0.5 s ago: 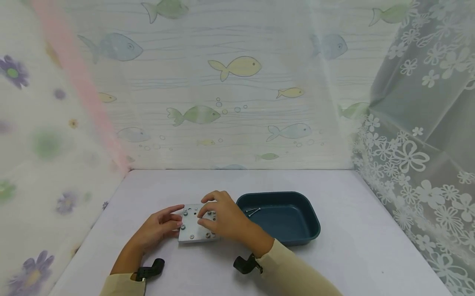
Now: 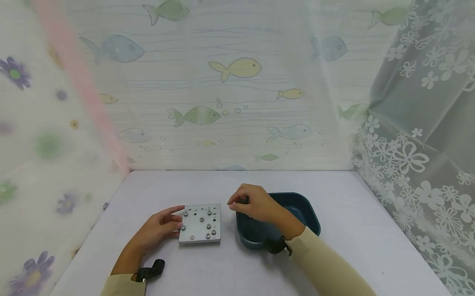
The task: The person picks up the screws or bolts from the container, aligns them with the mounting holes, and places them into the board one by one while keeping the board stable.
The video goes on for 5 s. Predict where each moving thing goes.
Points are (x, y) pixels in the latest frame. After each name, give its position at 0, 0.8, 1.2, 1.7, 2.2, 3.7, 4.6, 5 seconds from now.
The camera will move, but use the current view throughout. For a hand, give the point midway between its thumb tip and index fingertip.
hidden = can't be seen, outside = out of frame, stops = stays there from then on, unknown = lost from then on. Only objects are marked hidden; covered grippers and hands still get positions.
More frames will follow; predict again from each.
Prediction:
long silver screw: (257, 210) (257, 210) (257, 210) (257, 211) (258, 211) (253, 201) (236, 193) (224, 192)
right hand: (227, 206) (250, 205) (257, 210) (259, 212) (259, 213) (254, 200) (237, 192) (225, 191)

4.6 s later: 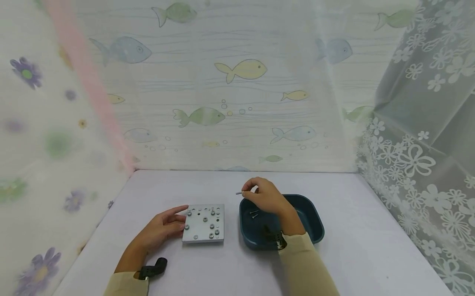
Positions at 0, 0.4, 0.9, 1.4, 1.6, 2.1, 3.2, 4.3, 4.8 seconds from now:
long silver screw: (240, 193) (228, 193) (213, 201) (201, 208) (201, 209) (200, 212) hidden hidden (199, 213)
right hand: (241, 192) (229, 191) (213, 199) (200, 205) (199, 206) (198, 208) (197, 210) (194, 206) (205, 206)

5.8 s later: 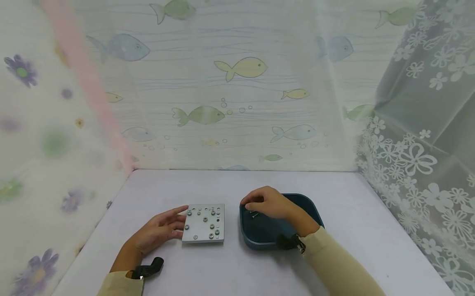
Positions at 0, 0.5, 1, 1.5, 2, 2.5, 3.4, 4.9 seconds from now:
thin silver screw: (253, 212) (253, 212) (254, 213) (255, 213) (256, 214) (256, 214) (251, 210) (209, 206)
right hand: (242, 206) (249, 211) (251, 214) (253, 217) (254, 219) (255, 217) (248, 210) (206, 204)

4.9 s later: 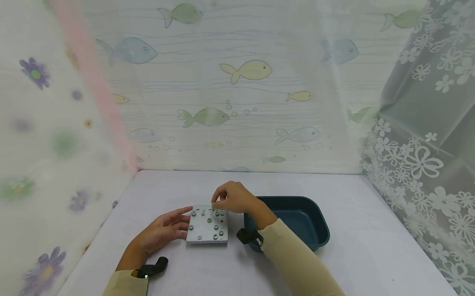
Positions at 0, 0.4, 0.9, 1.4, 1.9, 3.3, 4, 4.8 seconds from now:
right hand: (211, 205) (208, 204) (208, 204) (209, 208) (209, 210) (247, 203) (255, 214) (256, 218)

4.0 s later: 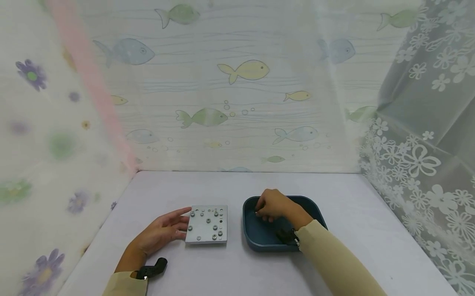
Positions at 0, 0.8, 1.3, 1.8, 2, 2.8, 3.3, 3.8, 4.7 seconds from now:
silver screw: (258, 214) (258, 215) (255, 213) (251, 208) (248, 205) (238, 207) (225, 216) (221, 220) (222, 222)
right hand: (254, 214) (255, 217) (252, 212) (248, 207) (246, 204) (235, 206) (223, 216) (218, 218) (219, 222)

